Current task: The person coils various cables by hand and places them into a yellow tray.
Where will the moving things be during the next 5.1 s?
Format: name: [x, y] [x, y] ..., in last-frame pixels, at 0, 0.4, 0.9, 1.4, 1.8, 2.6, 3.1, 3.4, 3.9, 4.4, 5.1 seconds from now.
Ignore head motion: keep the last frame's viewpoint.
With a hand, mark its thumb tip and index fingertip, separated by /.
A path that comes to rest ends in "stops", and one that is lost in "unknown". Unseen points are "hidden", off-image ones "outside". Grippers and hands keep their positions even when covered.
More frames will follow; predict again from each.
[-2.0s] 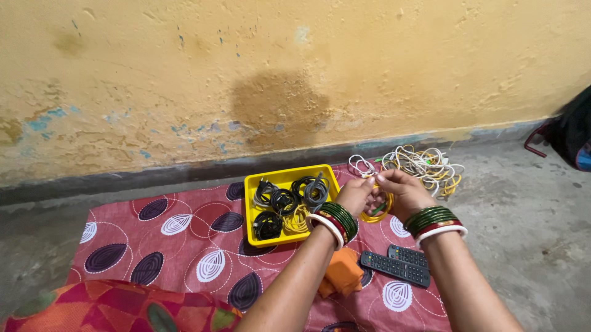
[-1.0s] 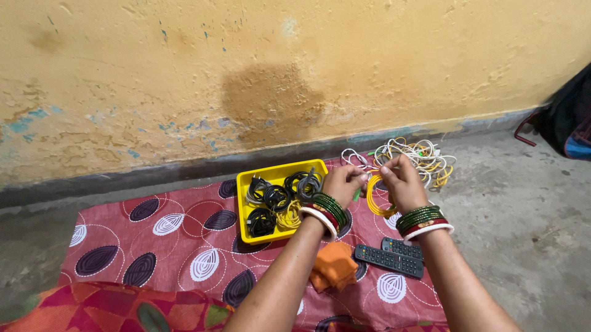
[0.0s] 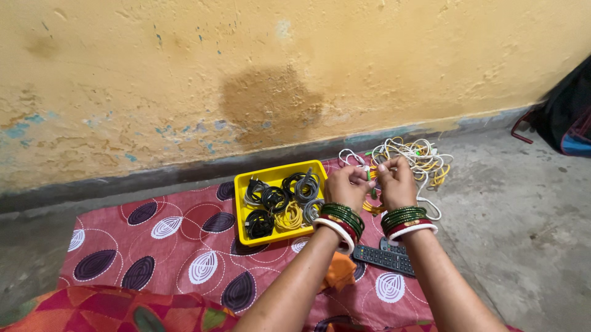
yellow cable with green connectors: [374, 190] [371, 191] [369, 194] [368, 195] [363, 190] [359, 191] [352, 187] [351, 187] [359, 187] stops
left hand: [373, 183]/[364, 177] [371, 189]/[367, 187] [360, 178]/[365, 187] [362, 183]/[368, 186] [352, 179]/[358, 184] [343, 177]/[347, 183] [338, 174]/[337, 177] [338, 174]/[337, 180] [347, 175]/[351, 182] [341, 174]/[344, 182] [344, 174]/[350, 181]
right hand: [381, 167]/[385, 169] [379, 168]/[384, 170] [377, 172]/[380, 174] [376, 173]/[378, 173] [374, 175]/[369, 180] [359, 200]/[361, 196] [369, 192]/[365, 185] [367, 193]/[364, 188] [366, 186]/[366, 184] [360, 187]/[357, 179] [363, 185]/[358, 180]

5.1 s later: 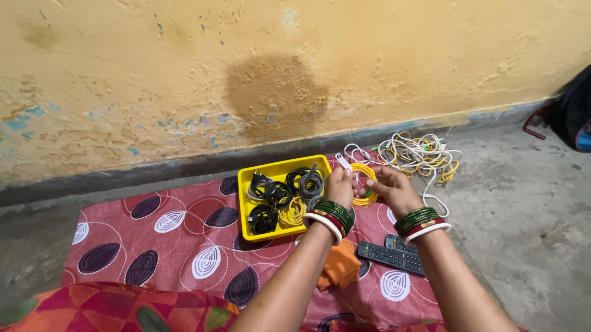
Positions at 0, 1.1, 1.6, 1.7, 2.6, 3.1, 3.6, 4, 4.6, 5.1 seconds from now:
yellow cable with green connectors: [363, 184] [363, 188] [362, 190] [362, 191] [362, 194] [363, 193] [363, 185] [359, 183] [338, 178] [325, 167]
left hand: [349, 169]/[355, 177] [350, 174]/[357, 182] [349, 176]/[355, 183] [350, 177]/[356, 184] [349, 181]/[355, 185] [346, 177]/[356, 187] [344, 176]/[341, 183] [343, 171]/[341, 169] [321, 171]/[332, 177] [310, 166]/[317, 162]
right hand: [368, 181]/[363, 175] [376, 173]/[369, 180] [373, 183]/[366, 182] [371, 184]/[366, 184] [372, 188]/[368, 186] [373, 189]/[367, 188] [374, 187]/[372, 183] [369, 184]/[366, 180] [348, 177]/[345, 175] [339, 160]/[334, 151]

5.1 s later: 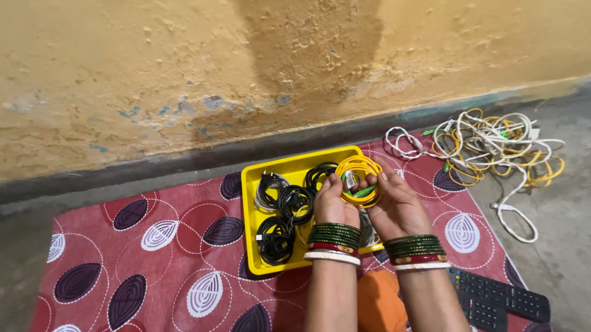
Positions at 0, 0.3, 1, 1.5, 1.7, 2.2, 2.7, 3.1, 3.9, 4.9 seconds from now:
yellow cable with green connectors: [359, 181] [357, 185] [374, 184] [368, 194] [365, 197] [364, 197] [365, 201] [368, 204] [370, 202] [369, 207]
left hand: [336, 175]/[346, 171] [334, 175]/[346, 180] [357, 167]/[365, 176] [352, 178]/[361, 189] [344, 185]/[349, 188] [342, 185]/[349, 192] [342, 190]/[355, 190] [350, 192]/[359, 189] [355, 196]/[359, 196] [353, 204]/[352, 197]
right hand: [382, 176]/[374, 158] [378, 178]/[374, 160] [387, 181]/[381, 175] [383, 191]/[376, 187] [378, 193]/[368, 189] [373, 192]/[365, 186] [385, 198]/[377, 189] [385, 198]/[378, 193] stops

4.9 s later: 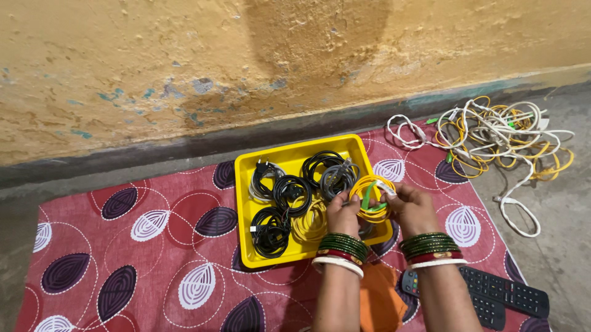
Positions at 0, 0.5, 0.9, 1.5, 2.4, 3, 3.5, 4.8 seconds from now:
yellow cable with green connectors: [373, 198] [378, 193] [379, 195] [374, 198] [382, 194] [377, 193] [371, 196] [356, 195]
left hand: [356, 195]/[356, 188] [375, 187]/[368, 170] [363, 184]/[358, 173] [345, 183]/[359, 184] [361, 180]/[359, 181] [361, 191]/[367, 184] [361, 188]/[368, 176] [333, 169]/[346, 186]
right hand: [388, 194]/[382, 188] [395, 194]/[389, 187] [393, 193]/[386, 186] [392, 193]/[379, 181] [394, 189]/[390, 180] [392, 188]/[387, 180] [384, 192]/[375, 183] [362, 172]/[349, 185]

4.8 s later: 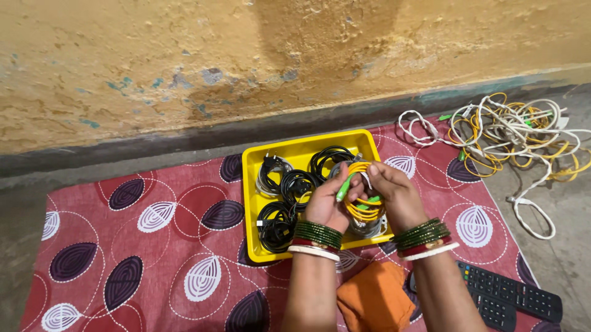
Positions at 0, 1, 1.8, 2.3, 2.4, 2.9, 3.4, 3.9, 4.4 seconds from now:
yellow cable with green connectors: [364, 192] [352, 184] [355, 192] [322, 190] [317, 190] [307, 190] [304, 189] stops
left hand: [341, 165]/[353, 182] [330, 156]/[343, 180] [326, 185]/[338, 185] [298, 183]/[303, 184] [294, 183]/[299, 184] [295, 185]/[287, 184] [291, 187]/[282, 184] [372, 181]/[365, 172] [454, 204]/[436, 187]
right hand: [370, 169]/[356, 182] [355, 179]/[344, 169] [367, 180]/[364, 180] [332, 188]/[332, 185] [329, 189]/[332, 185] [322, 191]/[325, 178] [321, 194]/[324, 182] [365, 188]/[364, 178] [455, 194]/[452, 188]

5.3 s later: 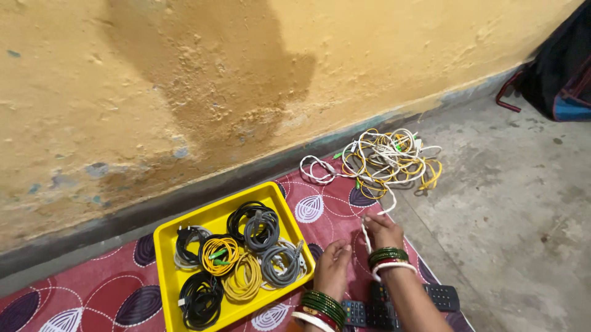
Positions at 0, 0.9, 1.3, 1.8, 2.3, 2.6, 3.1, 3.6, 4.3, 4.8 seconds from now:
short white cable: [368, 238] [360, 270] outside outside outside [372, 317] [386, 323] outside outside outside
left hand: [347, 246]/[345, 242] [344, 241]/[347, 238] [340, 249]/[350, 256] [364, 260]/[378, 276] [333, 259]/[344, 268] [308, 244]/[315, 246] [343, 279]/[344, 279] [371, 306]/[367, 303] outside/[381, 289] [392, 318]/[392, 322]
right hand: [366, 219]/[367, 214] [387, 236]/[383, 226] [373, 267]/[364, 263] [412, 288]/[420, 279] [371, 294]/[372, 300] [417, 262]/[409, 248] [423, 252]/[415, 240] [422, 249]/[410, 256] [387, 309]/[381, 294] [416, 297]/[406, 294]

